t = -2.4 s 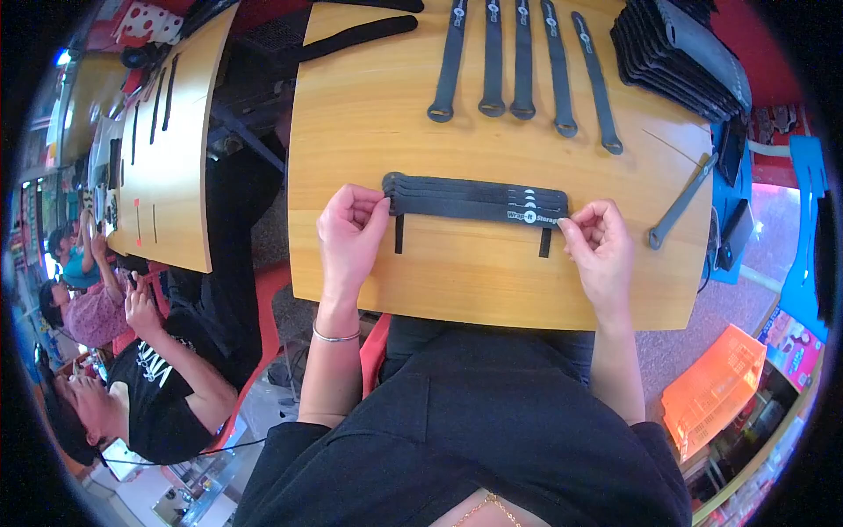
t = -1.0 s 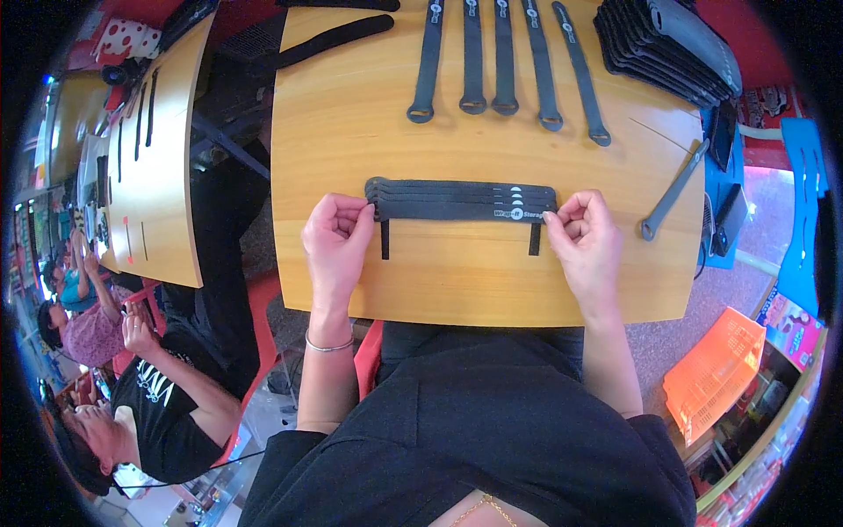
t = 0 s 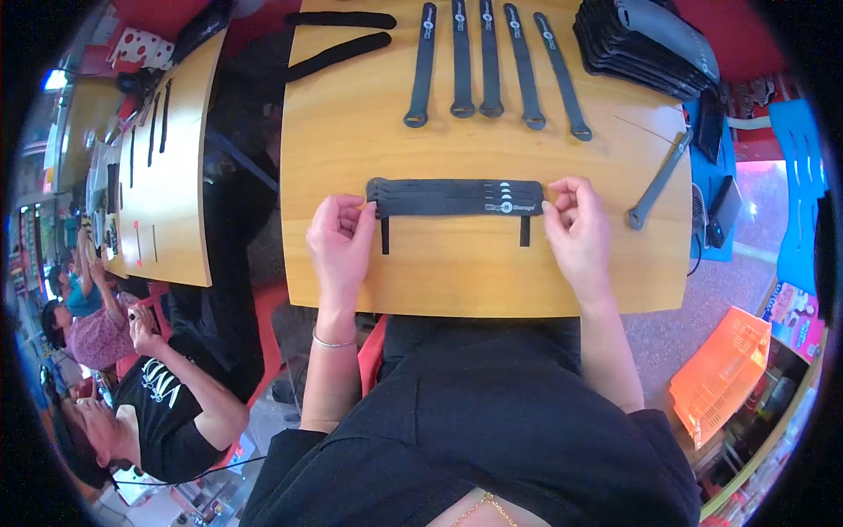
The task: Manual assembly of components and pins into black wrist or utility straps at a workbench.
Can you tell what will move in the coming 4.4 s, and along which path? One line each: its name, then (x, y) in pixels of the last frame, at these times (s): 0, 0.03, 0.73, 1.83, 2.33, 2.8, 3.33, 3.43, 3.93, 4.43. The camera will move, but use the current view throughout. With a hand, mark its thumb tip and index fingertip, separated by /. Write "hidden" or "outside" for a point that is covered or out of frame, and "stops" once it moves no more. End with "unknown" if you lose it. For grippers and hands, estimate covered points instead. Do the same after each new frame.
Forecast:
black hook-and-loop strap with white logo: (661, 179) (661, 179) (661, 179) (616, 225) (561, 250) (469, 250) (457, 223) (456, 221) (456, 212) (454, 211)
left hand: (375, 206)/(368, 205) (377, 207)/(369, 203) (539, 265)/(525, 197) (559, 280)/(556, 232) (502, 281)/(510, 265) (402, 249)/(406, 237) (375, 221)/(374, 209) (374, 218)/(371, 209) (373, 210)/(371, 202) (373, 208)/(370, 206)
right hand: (546, 206)/(560, 188) (547, 205)/(561, 188) (670, 176)/(679, 167) (634, 201)/(640, 180) (577, 234)/(589, 201) (549, 245)/(559, 240) (551, 224)/(552, 209) (551, 221)/(555, 211) (549, 213)/(553, 204) (546, 210)/(553, 199)

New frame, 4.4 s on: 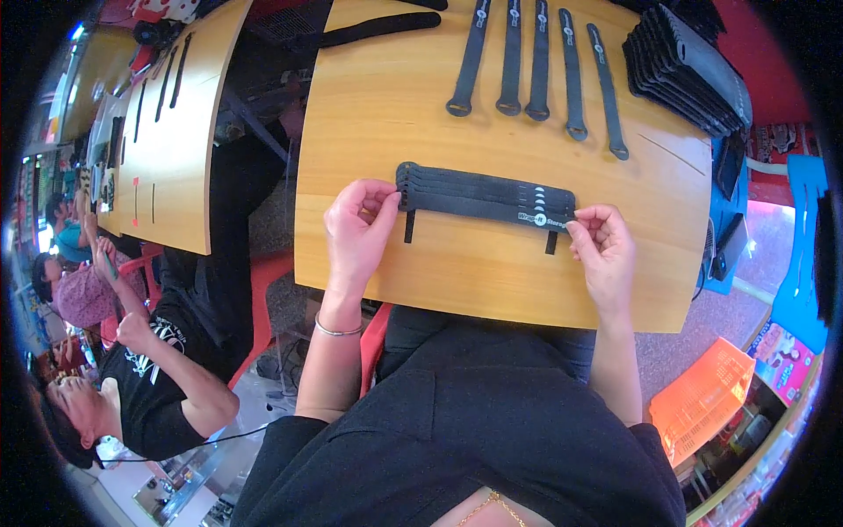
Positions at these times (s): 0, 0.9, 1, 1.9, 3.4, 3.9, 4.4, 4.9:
left hand: (397, 193)/(394, 190) (398, 195)/(396, 190) (398, 195)/(395, 190) (397, 194)/(394, 189) (396, 194)/(394, 191) (397, 196)/(392, 185) (535, 269)/(531, 205) (568, 290)/(569, 213)
right hand: (574, 221)/(582, 211) (572, 225)/(581, 213) (570, 224)/(580, 213) (568, 219)/(584, 212) (563, 218)/(585, 209) (580, 222)/(594, 208) (570, 250)/(571, 231) (635, 143)/(636, 127)

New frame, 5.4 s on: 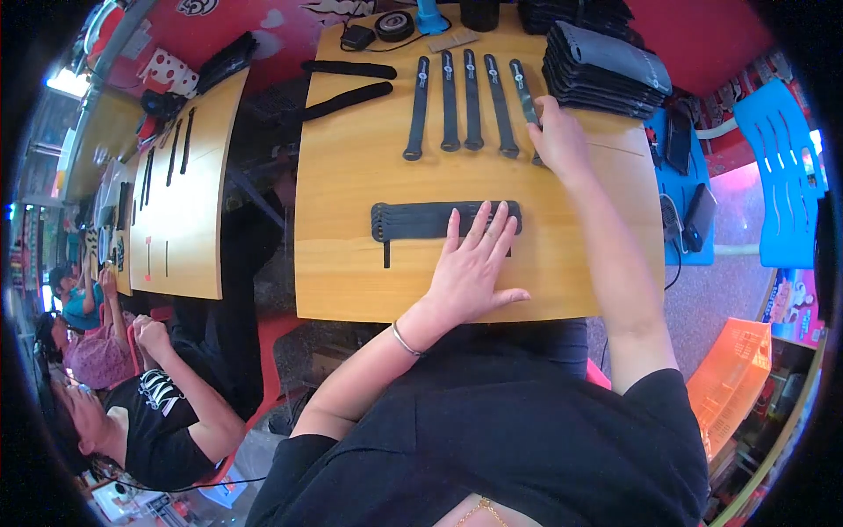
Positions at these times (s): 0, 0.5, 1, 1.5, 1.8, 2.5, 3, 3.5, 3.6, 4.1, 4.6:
black hook-and-loop strap with white logo: (528, 109) (578, 219) (479, 264) (444, 255) (443, 249) (445, 240) stops
left hand: (532, 293)/(513, 214) (519, 279)/(496, 209) (417, 276)/(419, 266) (382, 258)/(385, 248) (376, 247)/(383, 238) (376, 238)/(373, 230) stops
right hand: (536, 125)/(544, 103) (545, 215)/(549, 205) (548, 257)/(548, 244) (530, 256)/(529, 247) (529, 253)/(525, 244) (527, 237)/(529, 229) (527, 234)/(529, 226) (526, 234)/(531, 223) stops

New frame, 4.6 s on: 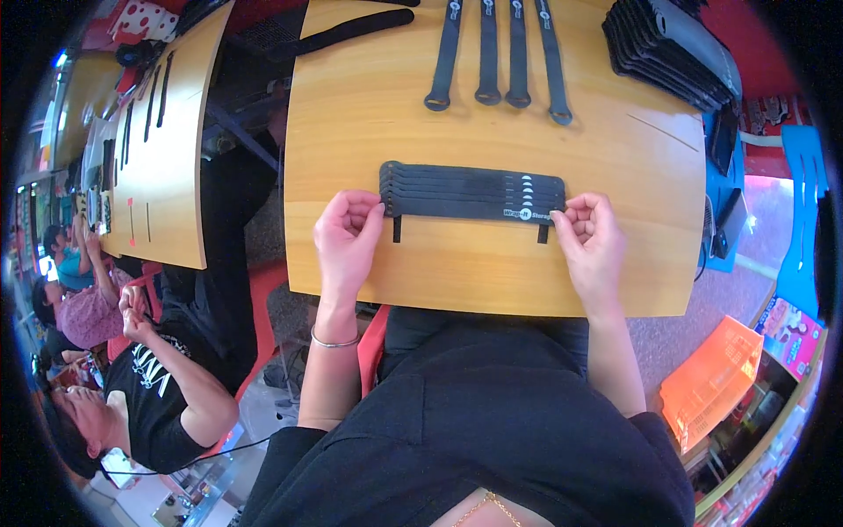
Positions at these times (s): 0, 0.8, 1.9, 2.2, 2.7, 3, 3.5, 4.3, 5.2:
black hook-and-loop strap with white logo: (553, 57) (553, 57) (553, 57) (553, 57) (553, 57) (550, 54) (579, 62) (487, 254) (470, 224)
left hand: (383, 203)/(380, 198) (383, 203)/(380, 198) (380, 209)/(378, 201) (510, 263)/(502, 199) (561, 279)/(558, 207) (562, 281)/(560, 207) (569, 287)/(560, 194) (411, 252)/(408, 239) (382, 215)/(381, 207)
right hand: (559, 211)/(574, 201) (559, 210)/(574, 200) (568, 208)/(579, 196) (584, 211)/(581, 201) (593, 117)/(596, 108) (556, 66)/(580, 54) (576, 68)/(583, 56) (576, 254)/(575, 242) (567, 230)/(576, 219)

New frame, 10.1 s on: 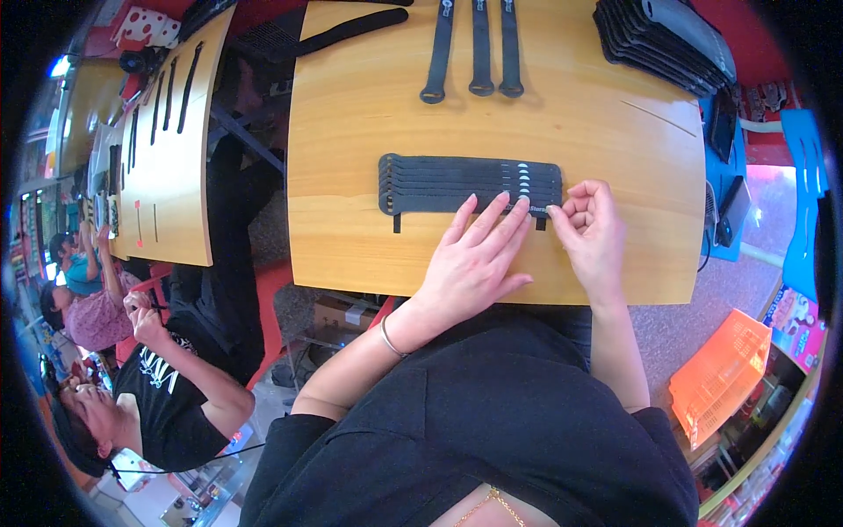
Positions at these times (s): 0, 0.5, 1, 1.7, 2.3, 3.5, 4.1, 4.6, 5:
black hook-and-loop strap with white logo: (510, 38) (510, 38) (510, 38) (528, 40) (563, 256) (468, 220) (467, 212) stops
left hand: (528, 278)/(529, 217) (534, 278)/(537, 217) (555, 272)/(556, 198) (554, 282)/(563, 201) (500, 263)/(500, 236) (387, 213)/(382, 204) stops
right hand: (556, 205)/(576, 189) (569, 213)/(566, 209) (582, 163)/(586, 147) (531, 43)/(551, 27) (554, 244)/(562, 229) (566, 222)/(572, 211) (559, 217)/(578, 213) stops

